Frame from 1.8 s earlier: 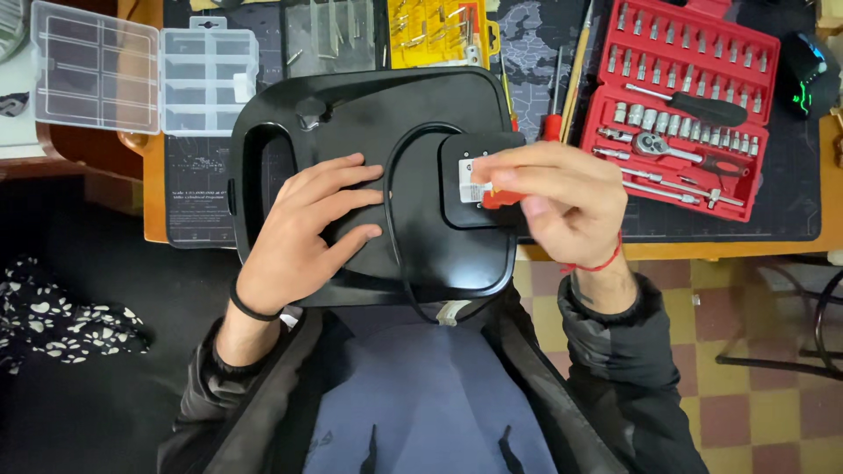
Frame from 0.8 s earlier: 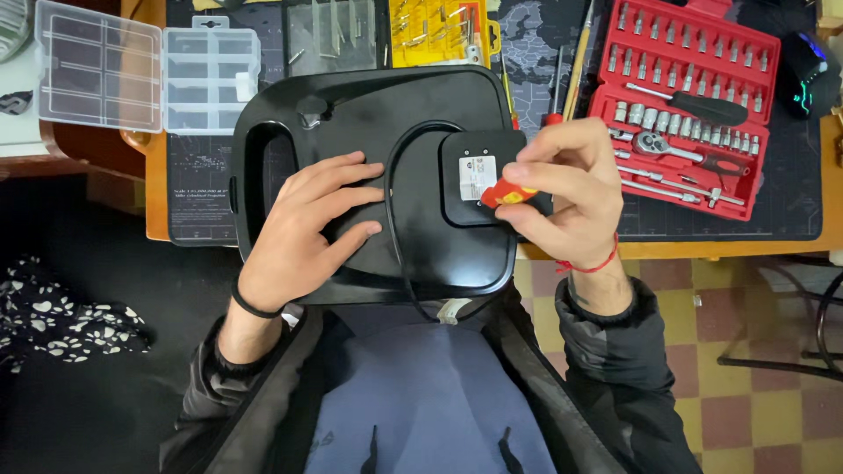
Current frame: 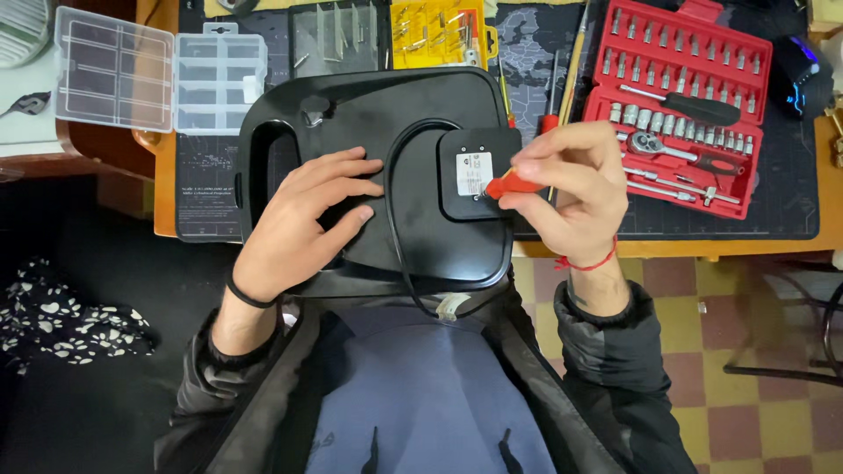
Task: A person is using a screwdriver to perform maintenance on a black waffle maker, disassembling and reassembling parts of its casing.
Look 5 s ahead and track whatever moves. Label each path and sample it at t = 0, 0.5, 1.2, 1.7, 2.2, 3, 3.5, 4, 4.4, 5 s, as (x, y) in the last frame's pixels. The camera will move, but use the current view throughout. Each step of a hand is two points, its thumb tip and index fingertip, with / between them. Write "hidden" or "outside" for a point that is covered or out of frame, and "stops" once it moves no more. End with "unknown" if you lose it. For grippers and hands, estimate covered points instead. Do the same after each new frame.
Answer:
red and yellow screwdriver: (511, 184) (508, 178) (515, 180) (534, 168) (564, 155) (578, 159) (568, 140) (550, 134) (554, 134) (548, 142)
left hand: (368, 209)/(381, 193) (378, 180)/(390, 160) (456, 194)/(471, 189) (464, 196)/(468, 189) (482, 188)/(467, 193) (473, 194)/(471, 192) (484, 201)/(467, 188) (470, 184)/(463, 182) (479, 197)/(461, 201) (372, 159)/(378, 164)
right hand: (503, 195)/(525, 171) (515, 186)/(516, 173) (519, 187)/(517, 178) (536, 176)/(557, 134) (582, 151)/(615, 113) (607, 150)/(614, 121) (604, 141)/(598, 116) (581, 131)/(586, 114) (589, 129)/(590, 112) (554, 143)/(584, 133)

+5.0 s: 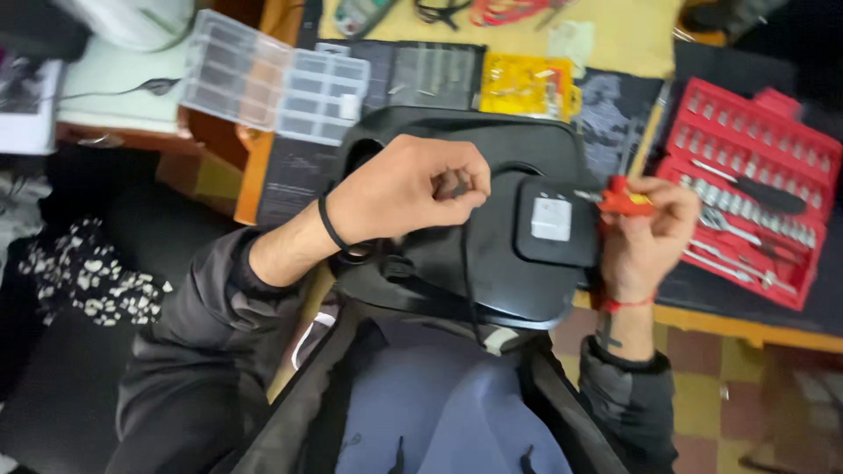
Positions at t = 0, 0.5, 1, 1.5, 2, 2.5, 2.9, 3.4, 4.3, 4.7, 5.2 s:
red and yellow screwdriver: (622, 203) (632, 198) (661, 202) (669, 207) (658, 195) (657, 171) (629, 150) (598, 155) (571, 165) (576, 166) (569, 176)
left hand: (475, 194)/(482, 200) (295, 96)/(299, 104) (311, 81)/(312, 87) (313, 84)/(311, 99) (293, 67)/(304, 64) (467, 221)/(486, 209) (486, 189)/(507, 146) (466, 188)/(498, 146) (468, 189)/(498, 154) stops
right hand: (630, 206)/(658, 200) (644, 183)/(658, 184) (673, 186)/(677, 186) (684, 187)/(684, 187) (665, 180)/(681, 184) (672, 183)/(706, 157) (651, 151)/(663, 112) (595, 170)/(607, 123) (547, 201)/(581, 141) (568, 175)/(575, 153) (570, 189)/(583, 158)

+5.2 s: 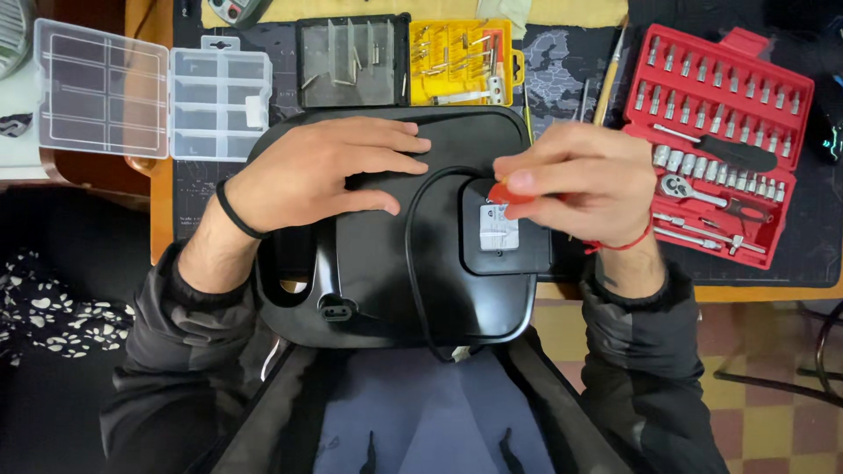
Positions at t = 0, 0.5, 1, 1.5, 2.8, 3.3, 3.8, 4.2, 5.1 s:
right hand: (510, 207)/(519, 174) (525, 186)/(521, 178) (509, 209)/(517, 187) (510, 216)/(514, 171) (505, 205)/(516, 189) (523, 213)/(512, 183) (533, 188)/(517, 187) (520, 198)/(516, 183) (501, 203)/(516, 170)

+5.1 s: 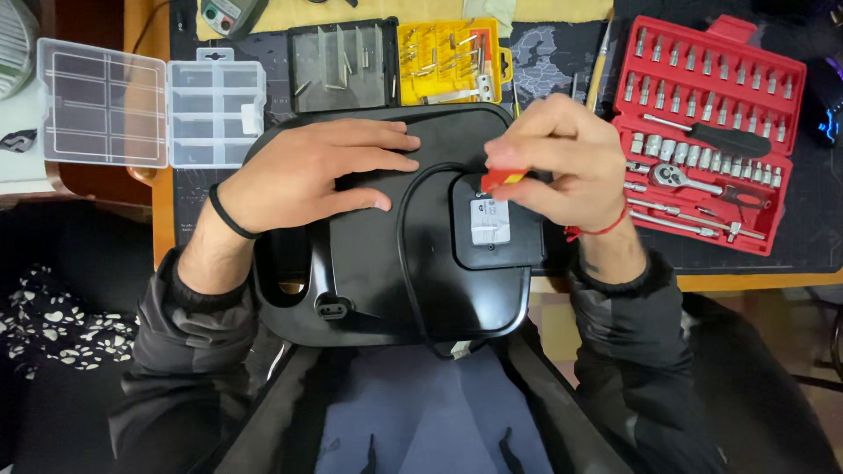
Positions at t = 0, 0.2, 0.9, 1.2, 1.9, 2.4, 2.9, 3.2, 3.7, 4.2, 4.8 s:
right hand: (487, 196)/(499, 163) (514, 177)/(498, 158) (499, 198)/(505, 165) (508, 185)/(480, 166) (499, 194)/(503, 167) (492, 177)/(502, 163) (495, 189)/(504, 169) (522, 185)/(501, 171) (491, 187)/(511, 144) (512, 184)/(506, 155) (529, 173)/(511, 158)

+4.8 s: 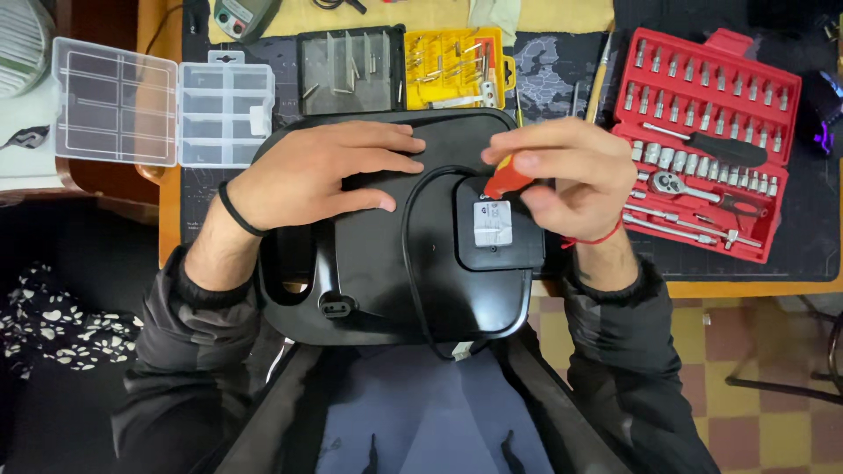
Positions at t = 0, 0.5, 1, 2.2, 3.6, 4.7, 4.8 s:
red and yellow screwdriver: (507, 176) (516, 173) (514, 170) (510, 171) (511, 180) (541, 167) (560, 157)
left hand: (393, 208)/(419, 166) (394, 204)/(414, 170) (394, 207)/(415, 173) (397, 210)/(415, 176) (461, 192)/(464, 179) (472, 194)/(475, 186) (479, 198)/(479, 194)
right hand: (534, 175)/(517, 160) (510, 202)/(537, 170) (522, 195)/(531, 156) (529, 180)/(523, 138) (505, 193)/(511, 167) (547, 179)/(544, 155) (582, 163)/(588, 130)

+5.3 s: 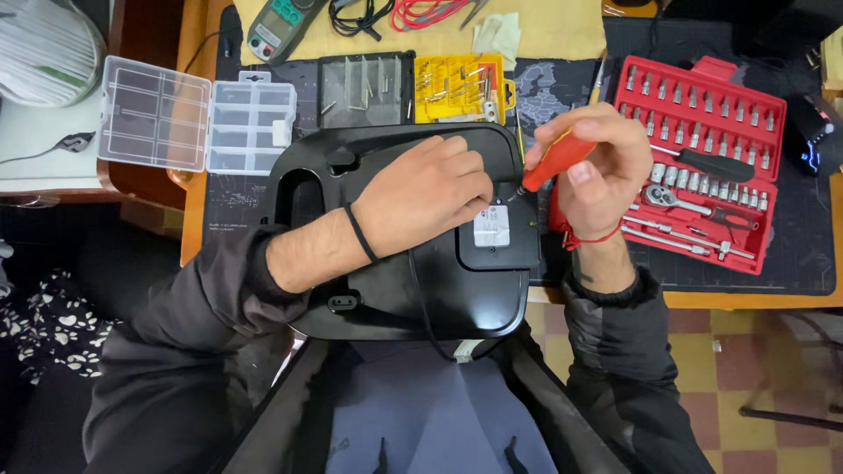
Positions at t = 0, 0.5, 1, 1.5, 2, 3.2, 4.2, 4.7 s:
red and yellow screwdriver: (555, 159) (559, 155) (601, 143) (570, 146) (544, 146) (586, 140) (550, 141) (557, 125)
left hand: (486, 202)/(483, 194) (490, 194)/(492, 194) (505, 203)/(469, 198) (464, 175)/(446, 175) (396, 167)/(400, 162) (212, 119)/(218, 120) (191, 119)/(226, 103) (365, 199)/(376, 184)
right hand: (577, 161)/(581, 131) (579, 157)/(582, 124) (630, 135)/(635, 93) (602, 139)/(611, 98) (569, 140)/(584, 112) (591, 160)/(608, 127) (558, 159)/(590, 124) (568, 126)/(596, 93)

